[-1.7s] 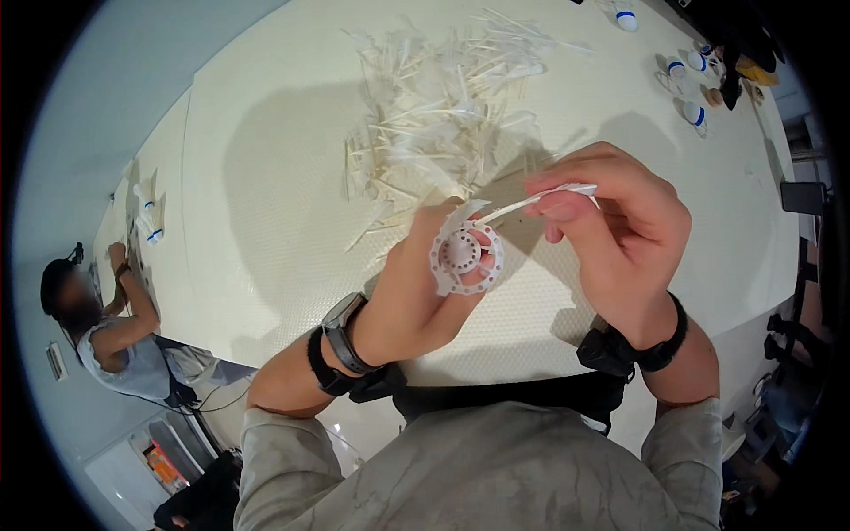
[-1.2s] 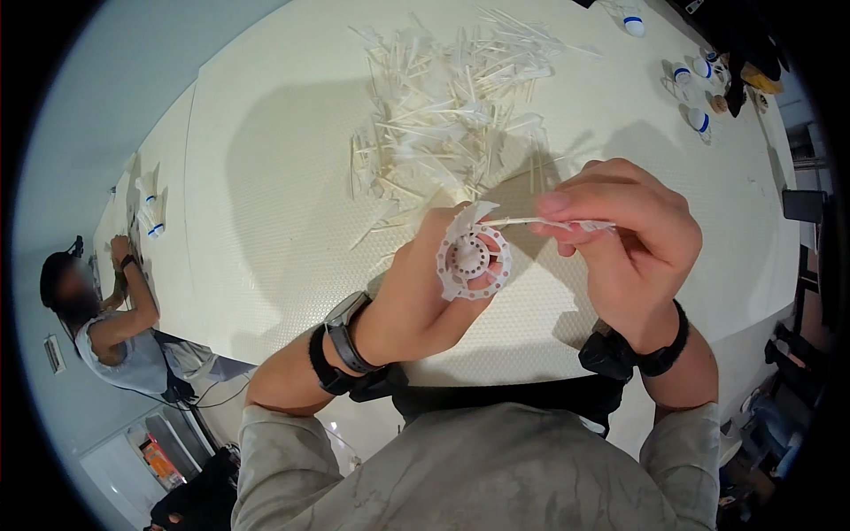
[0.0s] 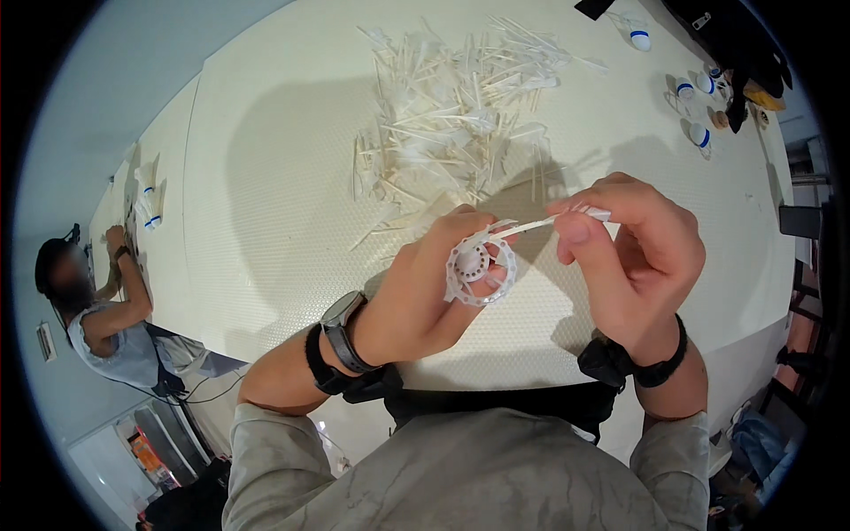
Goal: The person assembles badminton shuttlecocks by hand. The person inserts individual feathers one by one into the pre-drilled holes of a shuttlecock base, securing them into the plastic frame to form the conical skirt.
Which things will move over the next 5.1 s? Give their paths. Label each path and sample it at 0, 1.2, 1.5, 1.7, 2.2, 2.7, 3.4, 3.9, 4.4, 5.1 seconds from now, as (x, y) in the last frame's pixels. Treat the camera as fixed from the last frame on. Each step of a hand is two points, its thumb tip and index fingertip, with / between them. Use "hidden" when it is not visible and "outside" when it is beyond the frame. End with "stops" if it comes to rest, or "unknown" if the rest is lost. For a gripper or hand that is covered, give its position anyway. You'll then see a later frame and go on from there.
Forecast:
white plastic shuttlecock base frame: (479, 268) (481, 278) (481, 282) (485, 280) (484, 281) (481, 283) (489, 282) (487, 280) (486, 283) (489, 287)
white feather: (550, 222) (558, 257) (557, 257) (565, 248) (560, 255) (551, 232) (536, 242) (523, 246) (524, 257) (528, 263)
left hand: (493, 285)/(490, 222) (490, 309)/(515, 249) (490, 314)/(521, 255) (498, 294)/(510, 235) (500, 294)/(509, 238) (501, 302)/(499, 234) (503, 307)/(511, 244) (502, 303)/(500, 238) (507, 309)/(503, 240) (510, 313)/(504, 253)
right hand: (566, 221)/(566, 215) (587, 232)/(564, 234) (592, 240)/(568, 243) (575, 244)/(570, 238) (566, 249)/(563, 243) (561, 238)/(561, 222) (541, 244)/(550, 239) (532, 252)/(543, 245) (529, 260)/(543, 257) (533, 263)/(539, 258)

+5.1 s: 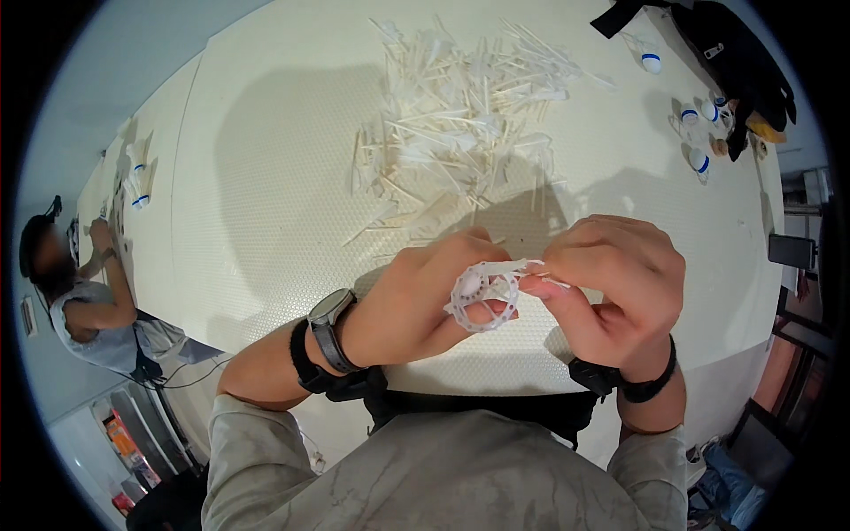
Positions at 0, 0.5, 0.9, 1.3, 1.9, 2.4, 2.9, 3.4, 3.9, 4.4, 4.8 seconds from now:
white feather: (529, 275) (529, 277) (526, 282) (524, 274) (527, 273) (521, 268) (530, 262) (545, 270) (548, 279) (545, 280) (540, 271)
left hand: (503, 322)/(501, 261) (505, 310)/(498, 257) (502, 313)/(481, 267) (501, 322)/(487, 259) (501, 322)/(485, 261) (504, 317)/(490, 260) (502, 323)/(495, 246) (513, 305)/(520, 213) (520, 318)/(530, 222) (520, 305)/(518, 224) (501, 303)/(515, 215)
right hand: (533, 276)/(541, 271) (529, 275)/(551, 281) (529, 288)/(539, 275) (526, 280)/(538, 268) (526, 278)/(540, 274) (523, 273)/(534, 266) (534, 284)/(552, 225) (533, 281)/(523, 159) (531, 290)/(533, 162) (530, 289)/(533, 176) (522, 283)/(532, 175)

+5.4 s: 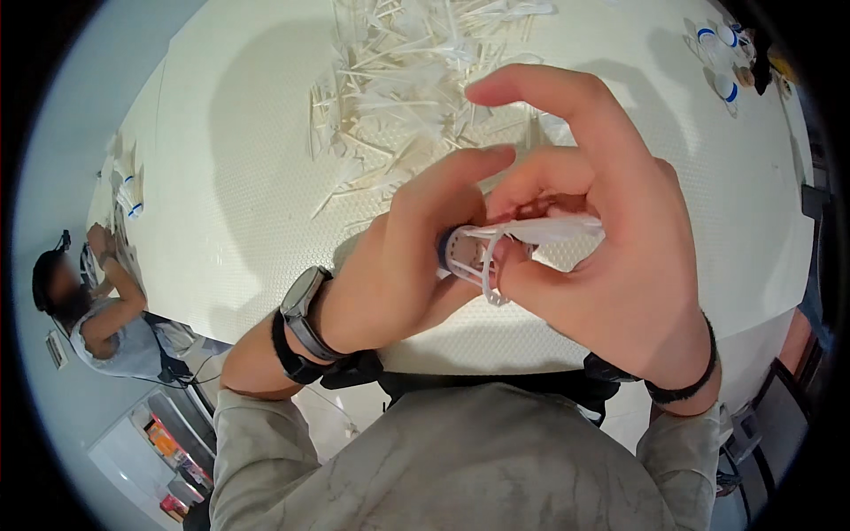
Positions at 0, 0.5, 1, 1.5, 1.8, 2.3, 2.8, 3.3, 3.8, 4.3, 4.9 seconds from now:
white plastic shuttlecock base frame: (475, 259) (473, 261) (469, 266) (482, 270) (481, 273) (467, 261) (476, 264) (468, 268) (382, 215) (374, 217) (302, 174)
white feather: (542, 231) (544, 238) (543, 244) (538, 243) (538, 252) (529, 224) (531, 236) (508, 240) hidden hidden hidden
white feather: hidden hidden hidden hidden hidden hidden hidden hidden (527, 100) (524, 96) (438, 132)
left hand: (511, 265)/(486, 145) (512, 283)/(498, 148) (518, 282)/(493, 155) (518, 299)/(508, 176) (520, 290)/(503, 170) (508, 289)/(487, 153) (505, 299)/(493, 160) (479, 276)/(478, 182) (432, 219)/(402, 177) (427, 219)/(402, 179) (414, 165)/(349, 150)
right hand: (506, 254)/(455, 85) (517, 249)/(519, 115) (521, 250)/(526, 113) (516, 256)/(515, 102) (529, 253)/(496, 151) (521, 249)/(511, 218) (522, 241)/(516, 225) (498, 262)/(501, 235) (539, 63)/(555, 68) (539, 77)/(541, 64) (521, 131)/(515, 126)

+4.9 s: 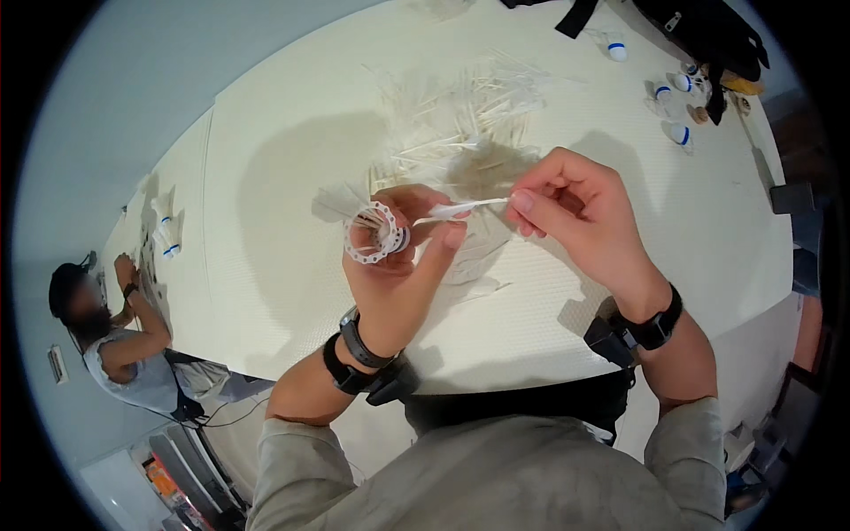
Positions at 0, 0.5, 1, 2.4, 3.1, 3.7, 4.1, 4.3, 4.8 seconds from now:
white plastic shuttlecock base frame: (375, 234) (367, 247) hidden (407, 264) (419, 252) (418, 256) (416, 255) (417, 255) (471, 262)
white feather: (465, 207) (460, 218) hidden (483, 225) (491, 235) (508, 214) (511, 220) (516, 220) (546, 206)
left hand: (450, 230)/(410, 219) (438, 230)/(395, 229) (454, 240)/(415, 245) (480, 266)/(439, 257) (485, 261)/(473, 243) (492, 271)/(481, 251) (485, 265)/(477, 259) (488, 265)/(478, 261) (487, 276)/(480, 241)
right hand: (518, 204)/(514, 200) (510, 208)/(503, 210) (501, 249)/(489, 255) (511, 248)/(514, 247) (498, 251)/(501, 241) (509, 222)/(508, 214) (508, 262)/(497, 240) (511, 236)/(505, 226) (546, 214)/(550, 213)

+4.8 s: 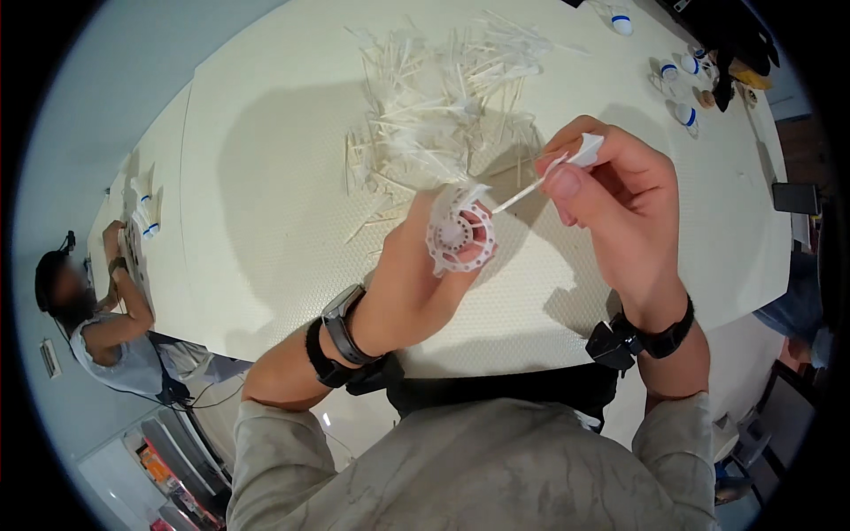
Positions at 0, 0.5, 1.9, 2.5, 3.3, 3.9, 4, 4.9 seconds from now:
white plastic shuttlecock base frame: (460, 235) (469, 246) (477, 250) (478, 252) (407, 227) (374, 200) (374, 198) (395, 237)
white feather: (547, 175) (540, 193) (516, 210) (507, 218) hidden hidden hidden hidden
white feather: hidden hidden hidden hidden hidden (442, 250) (442, 250) (518, 163)
left hand: (477, 250)/(470, 212) (480, 268)/(475, 204) (488, 271)/(489, 212) (493, 270)/(490, 214) (444, 232)/(438, 191) (412, 204)/(408, 175) (410, 203)/(406, 174) (464, 234)/(455, 211)
right hand: (548, 183)/(552, 183) (536, 214)/(549, 205) (534, 217)/(544, 208) (525, 225)/(534, 216) (514, 221)/(525, 203) (504, 253)/(482, 235) (501, 254)/(481, 242) (506, 206)/(484, 195)

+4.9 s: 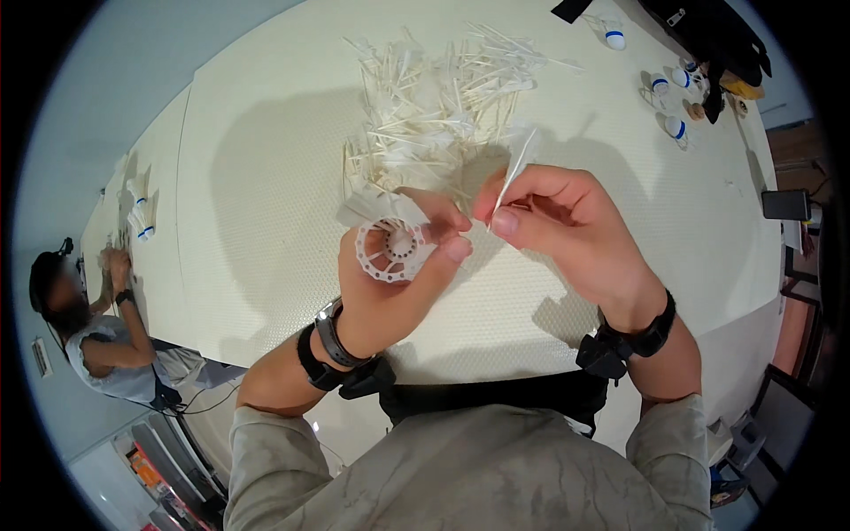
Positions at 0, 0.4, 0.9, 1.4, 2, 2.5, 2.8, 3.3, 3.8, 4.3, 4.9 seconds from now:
white plastic shuttlecock base frame: (392, 248) (395, 269) (409, 256) (453, 247) (462, 249) (465, 253) (466, 253) (470, 255) stops
white feather: (511, 178) (489, 203) (501, 204) (530, 194) (529, 207) (501, 209) (502, 212) (502, 214) (494, 217) (496, 221) (511, 240)
left hand: (459, 245)/(450, 223) (463, 261)/(425, 250) (463, 259)/(442, 246) (468, 266)/(453, 206) (460, 259)/(454, 207) (477, 264)/(466, 207) (477, 262)/(467, 207) (481, 264)/(474, 210) (475, 267)/(471, 217) (485, 266)/(472, 216) (467, 272)/(472, 177)
right hand: (500, 219)/(479, 208) (482, 241)/(472, 233) (501, 216)/(500, 202) (542, 200)/(542, 183) (535, 217)/(545, 198) (528, 212)/(531, 199) (529, 219)/(533, 206) (527, 220)/(534, 209) (522, 230)/(526, 218) (522, 235)/(527, 222) (504, 255)/(501, 233)

